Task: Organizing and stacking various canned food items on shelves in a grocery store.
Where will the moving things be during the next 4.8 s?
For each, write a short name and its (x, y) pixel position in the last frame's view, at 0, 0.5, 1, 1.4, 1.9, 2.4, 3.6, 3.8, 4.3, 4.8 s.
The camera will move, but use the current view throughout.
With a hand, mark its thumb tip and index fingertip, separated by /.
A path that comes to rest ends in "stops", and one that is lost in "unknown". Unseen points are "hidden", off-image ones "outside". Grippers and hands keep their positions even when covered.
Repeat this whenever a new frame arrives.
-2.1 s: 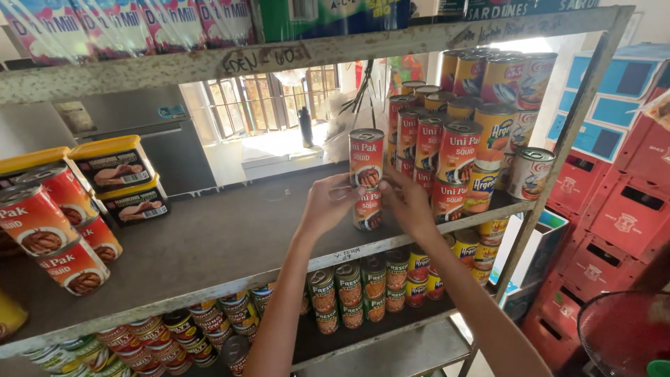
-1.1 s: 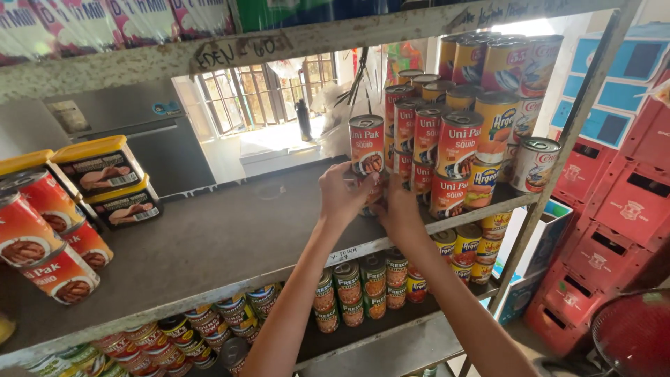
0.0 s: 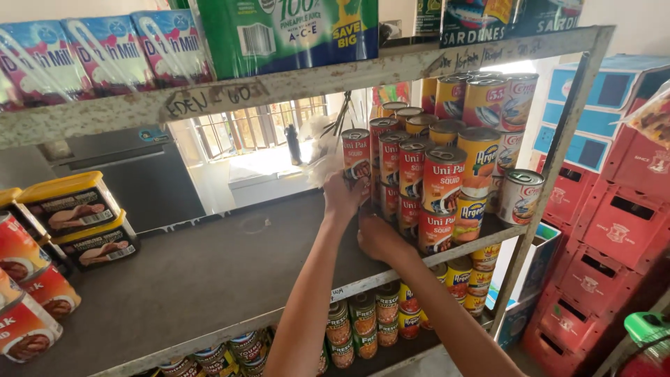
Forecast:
stack of two red Uni-Pak squid cans: (358, 169) (358, 171) (363, 169) (366, 152) stops
stack of two red Uni-Pak squid cans: (15, 314) (15, 314) (15, 314) (15, 314) outside outside (370, 218) (378, 214) stops
left hand: (364, 180)/(353, 173) (365, 180)/(351, 175) (370, 179)/(352, 174) (269, 244)/(273, 240) outside outside (368, 217)/(361, 204) (371, 219)/(365, 204) (377, 223)/(370, 206) (383, 225)/(368, 203)
right hand: (361, 232)/(364, 220) (360, 233)/(365, 210) (362, 232)/(372, 201) (273, 267)/(279, 260) outside outside/(12, 301) (377, 226)/(374, 213) (379, 228)/(376, 214) (378, 249)/(391, 214) (377, 250)/(390, 211)

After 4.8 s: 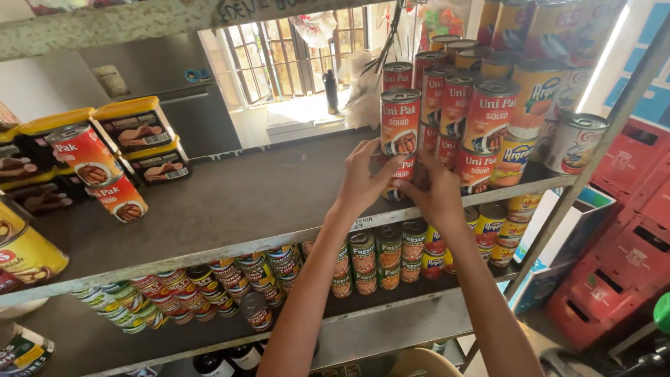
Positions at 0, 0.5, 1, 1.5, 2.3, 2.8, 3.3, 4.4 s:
stack of two red Uni-Pak squid cans: (399, 147) (412, 125) (410, 120) (409, 118) (402, 95) stops
stack of two red Uni-Pak squid cans: (100, 176) (100, 176) (100, 176) (100, 176) (100, 176) (95, 173) (96, 175) (252, 162)
left hand: (403, 158)/(391, 137) (414, 135)/(403, 126) (414, 130)/(395, 128) (413, 128)/(396, 125) (248, 181)/(248, 180) (78, 187)/(74, 181) (89, 184)/(90, 177) (257, 169)/(252, 162)
right hand: (395, 185)/(413, 149) (416, 158)/(427, 136) (394, 173)/(407, 149) (387, 179)/(409, 151) (266, 205)/(275, 205) (115, 168)/(127, 163) (98, 183)/(122, 170) (261, 171)/(263, 158)

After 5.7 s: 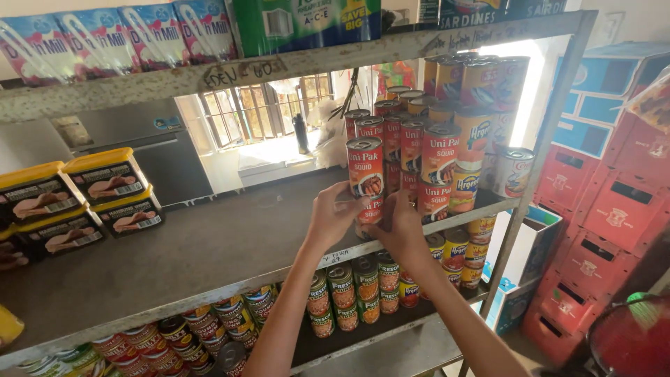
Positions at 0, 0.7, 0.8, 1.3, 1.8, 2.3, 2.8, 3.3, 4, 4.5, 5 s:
stack of two red Uni-Pak squid cans: (367, 190) (386, 171) stops
stack of two yellow 555 cans: (8, 326) (8, 326) (8, 326) (8, 326) (8, 326) (8, 326) outside outside (300, 196) (310, 194) (327, 175)
left hand: (367, 197)/(362, 183) (387, 180)/(377, 172) (387, 179)/(375, 170) (385, 180)/(371, 172) (269, 229)/(267, 224) outside outside (55, 295)/(14, 293) (310, 218)/(296, 203) (316, 227)/(304, 207) (327, 208)/(321, 182)
right hand: (365, 227)/(389, 207) (385, 207)/(396, 193) (385, 206)/(396, 191) (381, 203)/(391, 197) (273, 252)/(283, 249) (59, 323)/(63, 314) outside (11, 283)/(36, 258) (308, 206)/(310, 190) (318, 228)/(335, 207) (331, 211)/(339, 206)

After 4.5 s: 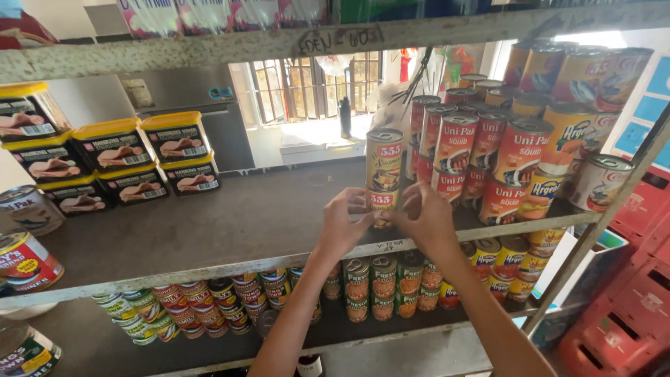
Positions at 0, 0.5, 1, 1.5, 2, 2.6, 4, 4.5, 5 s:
stack of two yellow 555 cans: (383, 180) (395, 164) (391, 152) (390, 146) (395, 150) hidden hidden (395, 134) (395, 134)
green Mega sardines can: outside outside outside outside outside outside (81, 209) (191, 233) (244, 240)
green Mega sardines can: outside outside outside outside outside outside (108, 140) (184, 175) (240, 187)
left hand: (379, 214)/(368, 193) (388, 197)/(385, 171) (383, 181)/(376, 166) (376, 185)/(376, 168) (385, 194)/(388, 173) (80, 284)/(86, 276) (102, 214)/(36, 175) (202, 238)/(191, 194) (253, 244)/(244, 204)
right hand: (381, 216)/(400, 197) (392, 200)/(401, 196) (388, 190)/(393, 183) (381, 194)/(380, 177) (386, 207)/(385, 191) (105, 283)/(101, 269) (98, 144)/(117, 107) (179, 177)/(193, 144) (241, 182)/(249, 152)

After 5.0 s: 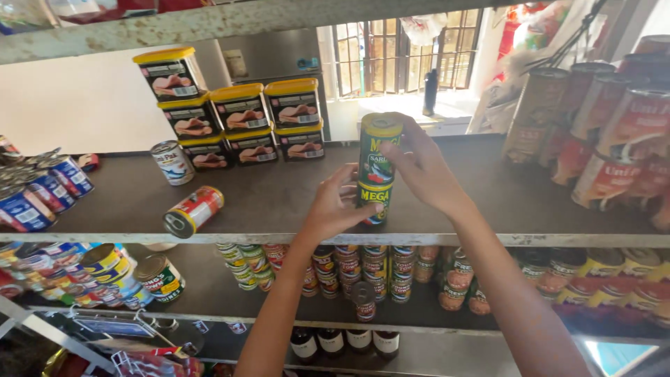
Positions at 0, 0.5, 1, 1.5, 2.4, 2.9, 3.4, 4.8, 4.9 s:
green Mega sardines can: (374, 202) (393, 198) (540, 180) (561, 158) (555, 150) stops
green Mega sardines can: (379, 150) (385, 144) (549, 125) (574, 111) (573, 100) stops
red Family's sardines can: (195, 212) (195, 212) (195, 212) (195, 212) (195, 212) (195, 212) (176, 214) (304, 295) (302, 293)
left hand: (379, 207)/(369, 168) (405, 191)/(382, 171) (557, 170)/(518, 148) (560, 159)/(526, 133) (503, 176)/(499, 167) (257, 206)/(246, 195) (196, 221)/(158, 203) (302, 303)/(294, 284) (301, 303)/(293, 283)
right hand: (383, 146)/(387, 116) (389, 168)/(395, 136) (554, 186)/(557, 163) (530, 207)/(530, 181) (533, 193)/(528, 181) (304, 222)/(293, 203) (208, 218)/(177, 186) (322, 311)/(315, 284) (320, 314)/(313, 283)

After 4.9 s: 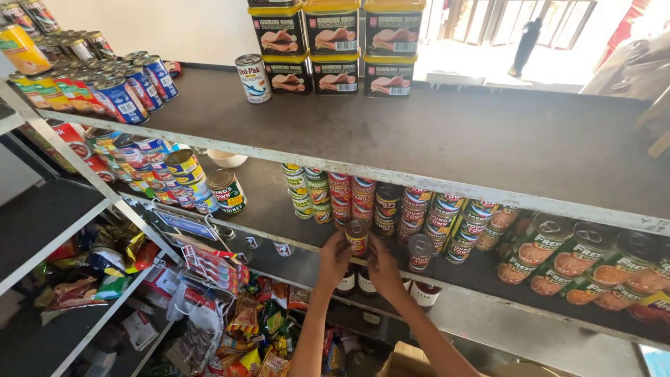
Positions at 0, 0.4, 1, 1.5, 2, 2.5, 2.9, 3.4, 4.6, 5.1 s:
black luncheon meat tin with yellow lid: (394, 28) (394, 28) (394, 28) (388, 34) (421, 24) (620, 114) (631, 127) (603, 109) (628, 105) (628, 105)
left hand: (355, 245)/(349, 226) (346, 242)/(341, 227) (367, 93)/(370, 86) (384, 40)/(363, 33) (406, 36)/(394, 21) (587, 114)/(567, 102) (587, 134)/(572, 123) (556, 108)/(552, 107) (361, 83)/(351, 80) (379, 99)/(363, 91)
right hand: (370, 260)/(368, 230) (364, 262)/(368, 234) (424, 105)/(422, 90) (404, 43)/(409, 34) (449, 44)/(448, 15) (668, 125)/(653, 102) (654, 156)/(661, 133) (586, 151)/(599, 122) (426, 94)/(424, 88) (412, 102)/(416, 95)

